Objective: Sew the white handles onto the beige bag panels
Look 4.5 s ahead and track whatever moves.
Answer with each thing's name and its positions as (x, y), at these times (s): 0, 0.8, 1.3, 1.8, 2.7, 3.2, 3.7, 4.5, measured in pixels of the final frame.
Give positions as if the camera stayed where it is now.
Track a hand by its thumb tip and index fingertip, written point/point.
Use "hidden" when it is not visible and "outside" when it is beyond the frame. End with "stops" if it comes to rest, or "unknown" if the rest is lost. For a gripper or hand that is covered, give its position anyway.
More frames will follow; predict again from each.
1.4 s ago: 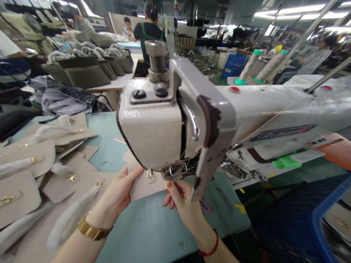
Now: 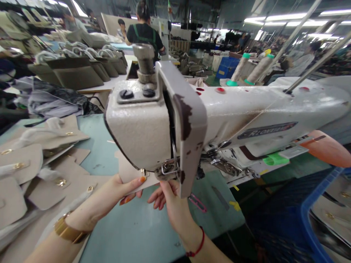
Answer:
beige bag panel with white handle: (134, 174) (125, 172) (128, 199) (142, 208) (139, 205) (139, 205) (139, 205) (121, 208)
beige bag panel with white handle: (121, 169) (121, 169) (121, 169) (121, 169) (68, 195) hidden hidden hidden
pink thread snips: (197, 203) (197, 203) (197, 203) (198, 201) (200, 198) (149, 184) (200, 200) (200, 196)
left hand: (145, 178)/(138, 195) (146, 184)/(140, 201) (159, 198)/(161, 219) (179, 210)/(186, 236) (67, 178)/(68, 174) unknown
right hand: (162, 177)/(153, 198) (158, 176)/(151, 196) (163, 179)/(168, 200) (183, 186)/(184, 197) (198, 201)/(198, 195) (158, 190)/(162, 191) (204, 202)/(202, 207) (167, 193)/(173, 208)

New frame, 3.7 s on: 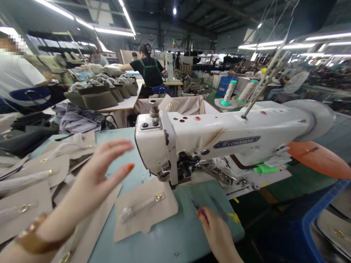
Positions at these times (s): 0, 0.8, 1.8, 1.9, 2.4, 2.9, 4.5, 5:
beige bag panel with white handle: (145, 209) (128, 210) (126, 199) (125, 200) (127, 196) (127, 196) (134, 190) (137, 193)
pink thread snips: (199, 209) (196, 203) stops
right hand: (202, 211)/(201, 217) (167, 198)/(172, 212) (167, 194)/(170, 207) (168, 197)/(166, 210) (168, 196)/(163, 209) (169, 195)/(165, 211) (164, 181)/(162, 199) (164, 181)/(163, 196)

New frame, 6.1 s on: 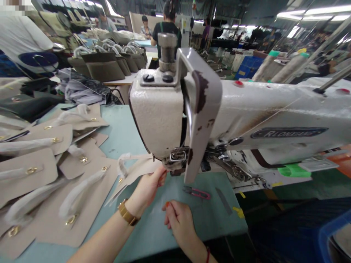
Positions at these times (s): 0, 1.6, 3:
beige bag panel with white handle: (134, 174) (136, 207) (162, 218)
left hand: (167, 164)/(160, 176) (168, 164)/(161, 165) (162, 193)/(161, 180)
right hand: (169, 202)/(162, 212) (163, 174)/(164, 187) (173, 200)/(171, 211)

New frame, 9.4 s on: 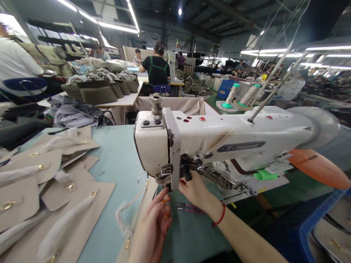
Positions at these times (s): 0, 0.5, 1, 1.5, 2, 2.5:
beige bag panel with white handle: (140, 216) (145, 207) (144, 208) (145, 206) (145, 207) (142, 210)
left hand: (168, 200)/(168, 189) (166, 192)/(168, 185) (164, 193)/(168, 185) (164, 192)/(167, 185) (164, 194)/(167, 186) (166, 197)/(167, 186)
right hand: (177, 178)/(180, 188) (173, 175)/(173, 177) (175, 176)/(173, 178) (178, 179)/(176, 177) (176, 178)/(174, 178) (184, 188)/(180, 183)

